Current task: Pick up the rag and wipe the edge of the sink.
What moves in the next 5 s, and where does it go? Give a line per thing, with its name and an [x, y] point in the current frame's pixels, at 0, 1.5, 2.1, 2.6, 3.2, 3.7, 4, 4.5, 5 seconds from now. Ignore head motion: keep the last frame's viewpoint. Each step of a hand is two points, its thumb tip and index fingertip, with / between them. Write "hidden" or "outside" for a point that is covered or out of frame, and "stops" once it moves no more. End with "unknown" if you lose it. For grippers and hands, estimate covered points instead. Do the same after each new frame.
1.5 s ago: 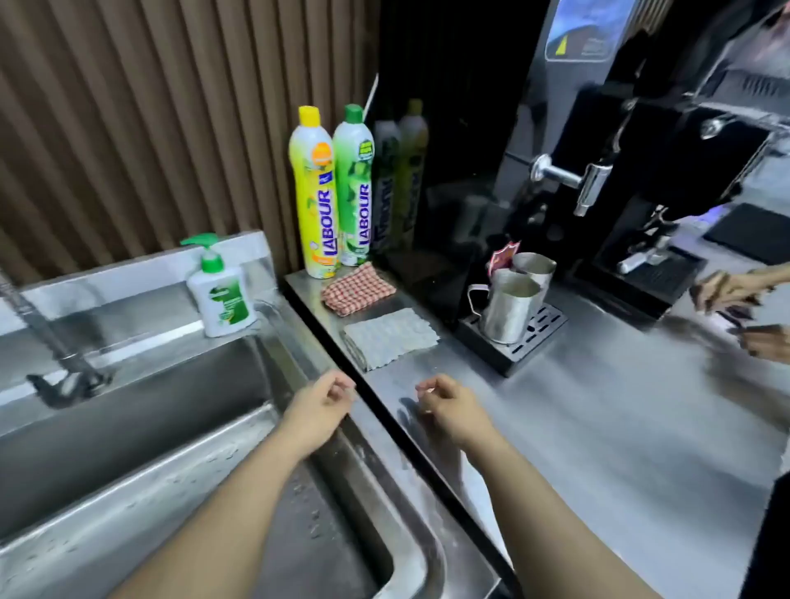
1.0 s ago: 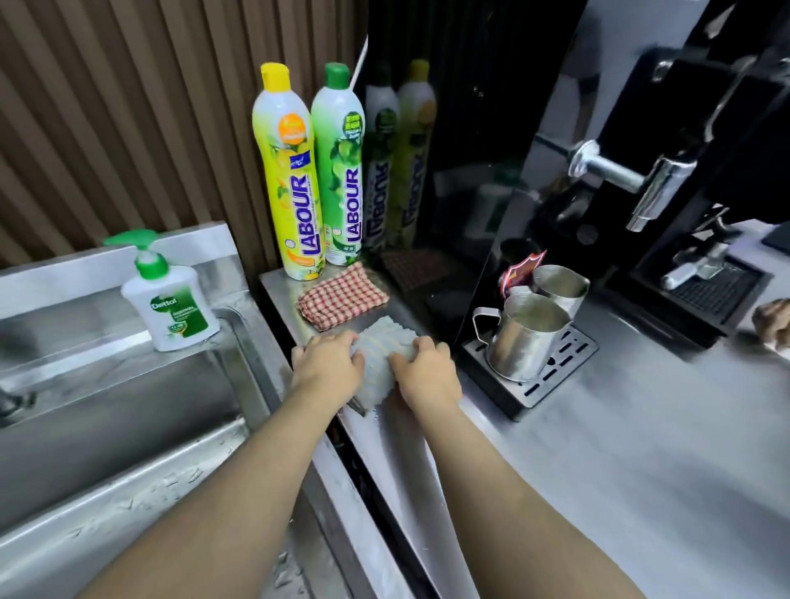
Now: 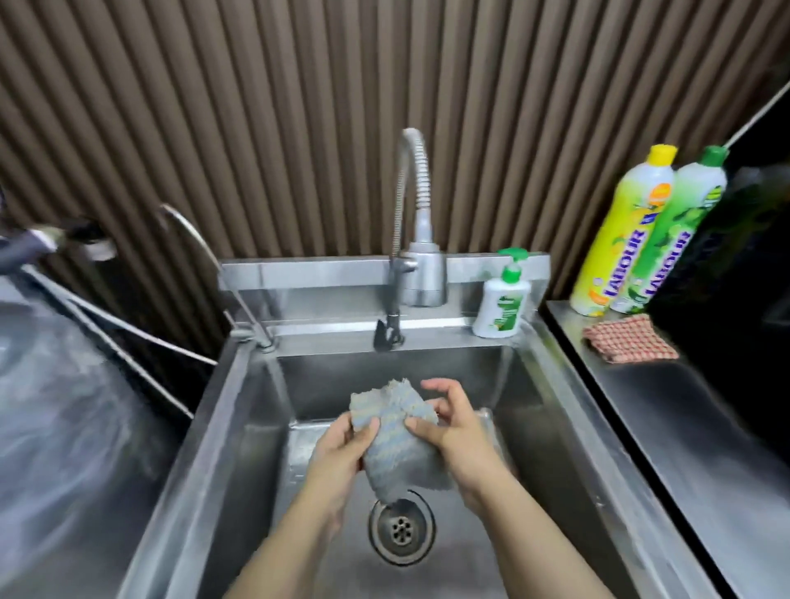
grey cloth rag: [395, 442] [338, 332] [299, 324] [321, 328] [356, 320] [359, 321] [323, 329] [297, 325] [316, 278]
left hand: [380, 423]/[387, 412] [258, 381]/[253, 370] [254, 377]/[253, 371] [249, 370]/[247, 346] [248, 369]/[247, 348] stops
right hand: [406, 427]/[417, 395] [294, 341]/[320, 322] [281, 345]/[291, 325] [305, 349]/[319, 327] [334, 324]/[360, 309] [340, 323]/[371, 311] [292, 350]/[311, 326] [271, 347]/[286, 321] [310, 286]/[322, 259]

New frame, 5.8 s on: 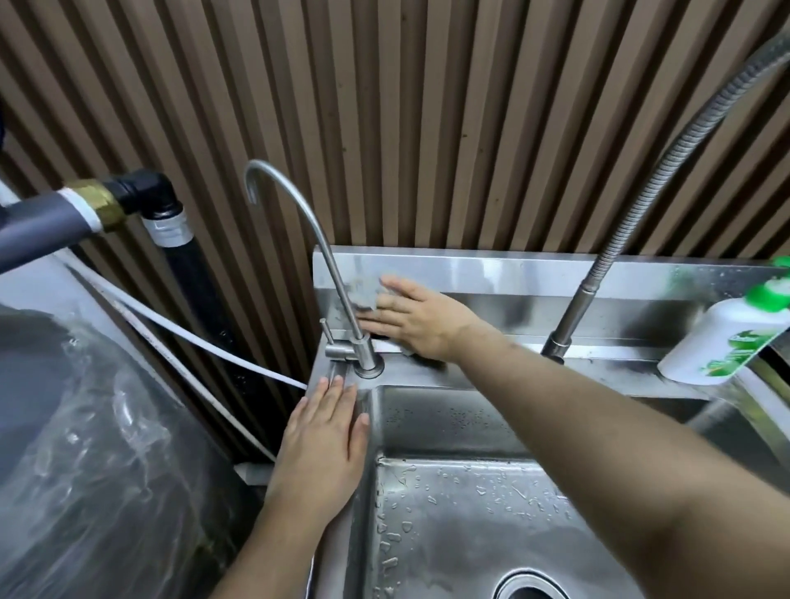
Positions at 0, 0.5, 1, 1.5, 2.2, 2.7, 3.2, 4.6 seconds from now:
grey cloth rag: [365, 296] [490, 314] [495, 319] [454, 347] [444, 367] [409, 373] [318, 449] [293, 501]
left hand: [368, 412]/[352, 381] [362, 413]/[350, 382] [364, 414]/[348, 394] [364, 413]/[349, 390] [359, 415]/[350, 386] [337, 437]/[335, 397] [319, 588]/[322, 520] outside
right hand: [395, 335]/[355, 317] [487, 299]/[525, 311] [491, 294]/[529, 317] [468, 344]/[467, 319] [404, 362]/[428, 332] [406, 372]/[400, 344] [298, 441]/[292, 425] [312, 559]/[274, 517]

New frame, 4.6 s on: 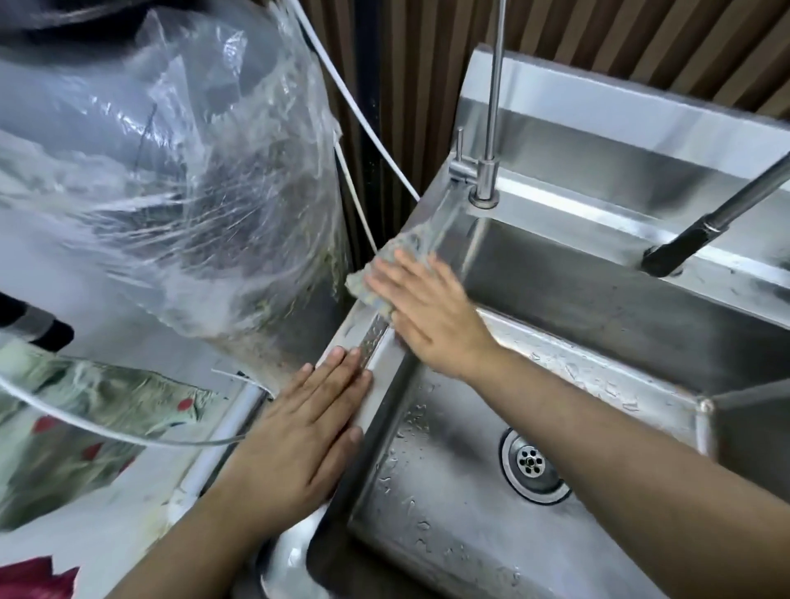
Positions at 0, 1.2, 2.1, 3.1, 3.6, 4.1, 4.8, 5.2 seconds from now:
grey cloth rag: [393, 267] [434, 207] [366, 326] [299, 431] outside outside [278, 549] outside
left hand: [361, 422]/[368, 370] [347, 450]/[354, 392] [288, 593]/[310, 504] outside/[212, 591] outside/[215, 583] [270, 478]/[331, 433] [275, 464]/[337, 437] [254, 559]/[318, 506]
right hand: [397, 309]/[375, 275] [431, 216]/[422, 186] [366, 365]/[342, 321] [270, 455]/[271, 396] outside/[260, 562] outside [203, 569]/[269, 523] outside

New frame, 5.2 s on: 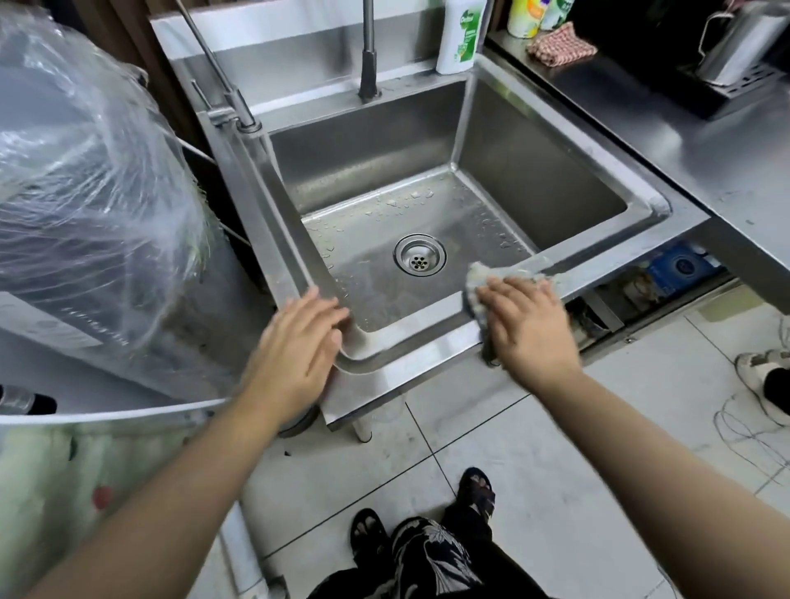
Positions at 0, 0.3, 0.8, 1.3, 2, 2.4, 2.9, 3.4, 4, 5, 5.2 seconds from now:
grey cloth rag: [494, 296] [475, 310] [472, 305] [552, 264] [577, 252] [619, 226] [628, 169] [635, 150] [608, 149] [544, 103] [573, 126]
left hand: [340, 324]/[343, 309] [379, 367]/[376, 344] [384, 362]/[379, 344] [514, 309]/[490, 291] [527, 307]/[498, 293] [615, 264]/[575, 254] [635, 240]/[613, 230] [662, 232]/[661, 213] [663, 231]/[663, 210] [652, 185]/[649, 168] [655, 182]/[649, 167]
right hand: [491, 312]/[484, 295] [469, 325]/[466, 306] [471, 329]/[456, 306] [526, 291]/[518, 277] [576, 279]/[553, 268] [615, 246]/[590, 242] [625, 177]/[601, 161] [640, 161]/[602, 152] [612, 167]/[572, 163] [549, 123]/[524, 113] [593, 147]/[558, 151]

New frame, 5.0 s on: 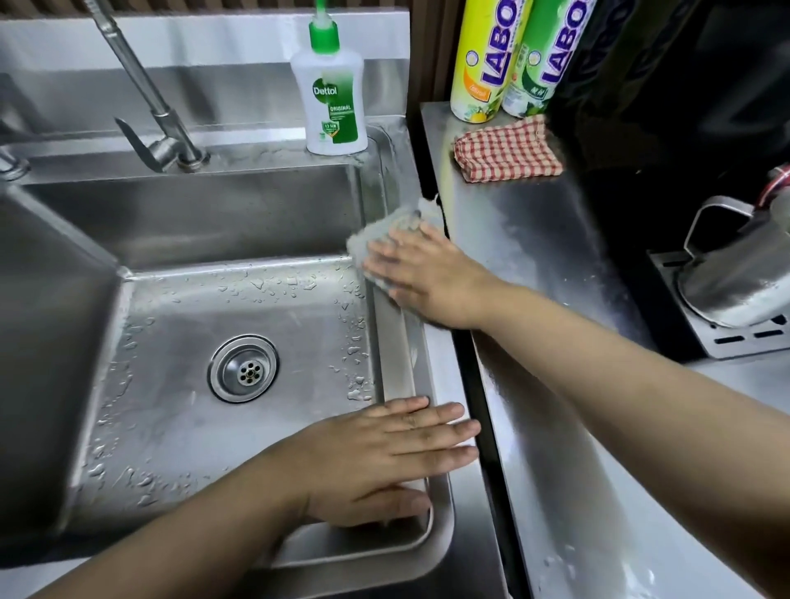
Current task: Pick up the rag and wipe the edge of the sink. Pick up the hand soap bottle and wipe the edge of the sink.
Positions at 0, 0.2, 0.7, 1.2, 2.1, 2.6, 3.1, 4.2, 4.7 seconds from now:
grey cloth rag: [395, 247] [398, 308] [386, 221] [380, 187] [378, 171] [384, 155] [358, 136] [225, 125] [235, 123]
white Dettol hand soap bottle with green pump: [330, 98] [330, 98] [330, 98] [330, 98] [330, 98] [325, 94] [166, 99] [139, 159] [177, 174]
left hand: [434, 490]/[473, 437] [434, 489]/[472, 436] [400, 360]/[432, 319] [395, 353]/[430, 317] [333, 139]/[340, 116] [335, 97]/[310, 70] [179, 105]/[141, 72] [147, 168]/[118, 133] [189, 184]/[159, 145]
right hand: [386, 282]/[364, 252] [398, 362]/[369, 336] [382, 259]/[356, 236] [368, 214]/[352, 192] [367, 181]/[358, 149] [374, 165]/[383, 141] [310, 134]/[340, 108] [203, 157]/[193, 131] [210, 165]/[200, 124]

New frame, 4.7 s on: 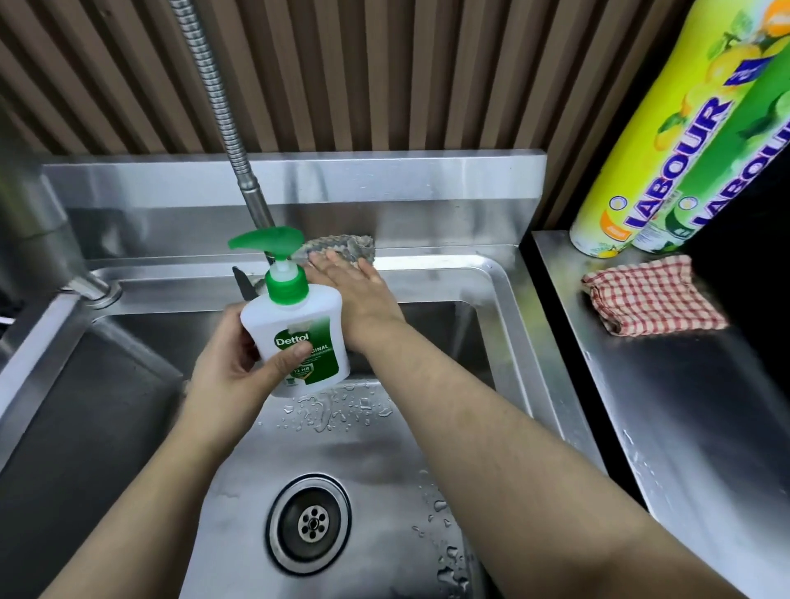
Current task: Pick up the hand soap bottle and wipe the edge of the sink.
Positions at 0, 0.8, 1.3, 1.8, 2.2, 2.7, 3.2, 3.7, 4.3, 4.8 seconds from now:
grey cloth rag: [341, 254] [468, 285] [453, 267] [341, 271] [398, 282] [319, 158] [378, 186] [491, 220] [324, 261] [432, 269]
white Dettol hand soap bottle with green pump: [298, 337] [325, 340] [308, 352] [283, 365] [295, 366] [270, 374] [291, 366] [305, 368] [310, 379] [304, 385]
left hand: [310, 352]/[286, 310] [343, 359]/[312, 316] [316, 366]/[295, 327] [294, 379]/[267, 346] [310, 383]/[281, 349] [289, 389]/[259, 352] [297, 381]/[277, 344] [312, 380]/[294, 346] [315, 392]/[297, 359] [309, 397]/[290, 363]
right hand: [311, 299]/[304, 254] [449, 266]/[465, 251] [433, 283]/[438, 251] [339, 291]/[336, 254] [386, 309]/[392, 264] [322, 199]/[309, 158] [409, 196]/[374, 179] [518, 240]/[505, 213] [324, 302]/[307, 256] [437, 283]/[436, 247]

